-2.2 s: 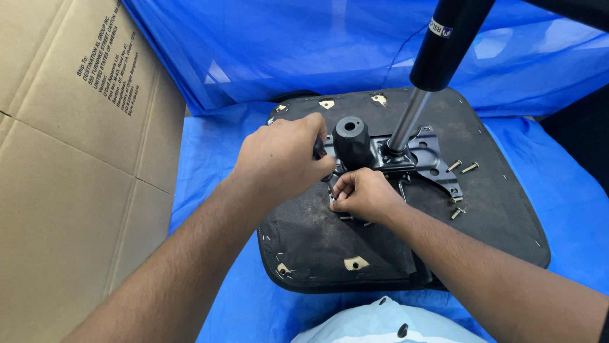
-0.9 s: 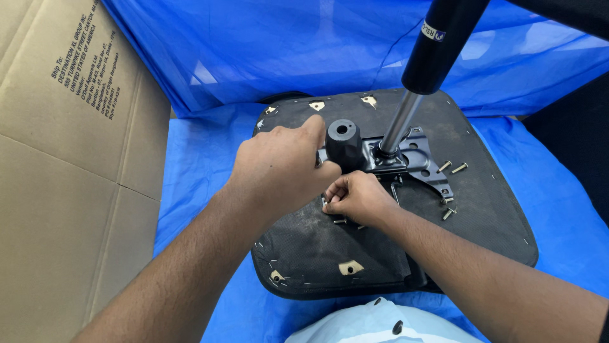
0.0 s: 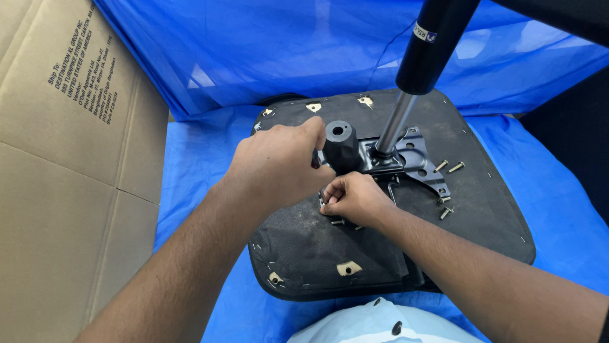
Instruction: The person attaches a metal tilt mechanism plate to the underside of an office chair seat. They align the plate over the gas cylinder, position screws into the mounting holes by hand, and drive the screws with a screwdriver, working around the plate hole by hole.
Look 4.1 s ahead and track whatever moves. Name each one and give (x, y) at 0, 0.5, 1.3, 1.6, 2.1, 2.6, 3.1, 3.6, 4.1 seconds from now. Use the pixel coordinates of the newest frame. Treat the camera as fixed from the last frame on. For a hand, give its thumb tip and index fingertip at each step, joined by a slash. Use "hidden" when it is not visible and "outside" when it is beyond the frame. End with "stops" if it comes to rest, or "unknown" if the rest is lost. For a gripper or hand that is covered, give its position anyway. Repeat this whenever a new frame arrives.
black-handled screwdriver: (316, 161) (313, 160) (318, 160) (321, 180) (320, 157) (320, 162) stops
left hand: (321, 176)/(311, 148) (317, 166)/(305, 147) (321, 175)/(315, 157) (325, 153)/(312, 152) (327, 166)/(323, 141) (329, 177)/(316, 150) (329, 163)/(308, 152) (326, 168)/(316, 149) (329, 177)/(320, 155)

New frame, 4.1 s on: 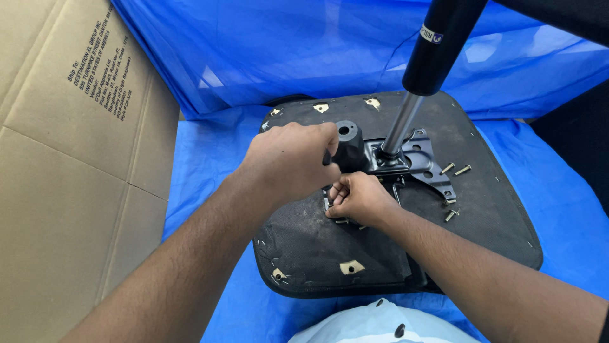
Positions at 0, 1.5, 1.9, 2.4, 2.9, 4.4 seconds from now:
silver screw: (341, 222) (341, 222) (341, 222) (341, 220) (350, 204) (445, 173)
left hand: (334, 174)/(326, 152) (337, 171)/(312, 155) (337, 167)/(316, 149) (334, 155)/(310, 156) (328, 155)/(316, 151) (323, 176)/(313, 158)
right hand: (330, 216)/(336, 205) (335, 214)/(336, 202) (337, 232)/(337, 220) (339, 226)/(338, 223) (339, 212)/(336, 207) (445, 177)/(441, 173)

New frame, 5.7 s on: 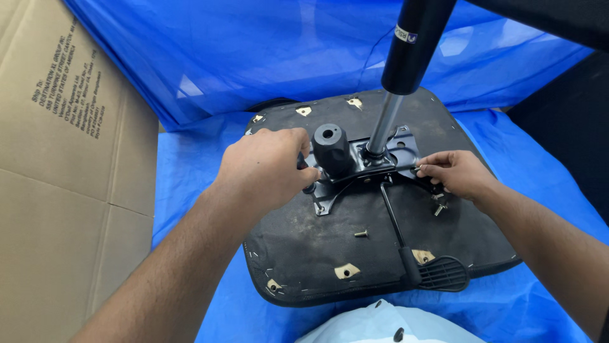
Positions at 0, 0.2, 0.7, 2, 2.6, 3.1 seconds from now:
black-handled screwdriver: (304, 170) (303, 170) (300, 169) (315, 111) (433, 139) (438, 153)
silver screw: (418, 169) (416, 168) (417, 170) (428, 169) (437, 184) (437, 189)
left hand: (312, 176)/(300, 158) (309, 178)/(299, 153) (308, 177)/(295, 153) (334, 104)/(308, 102) (453, 122)/(426, 121) (455, 136)/(433, 126)
right hand: (423, 168)/(417, 168) (421, 167)/(416, 170) (421, 167)/(418, 171) (435, 165)/(429, 169) (445, 182)/(438, 185) (438, 190)/(435, 190)

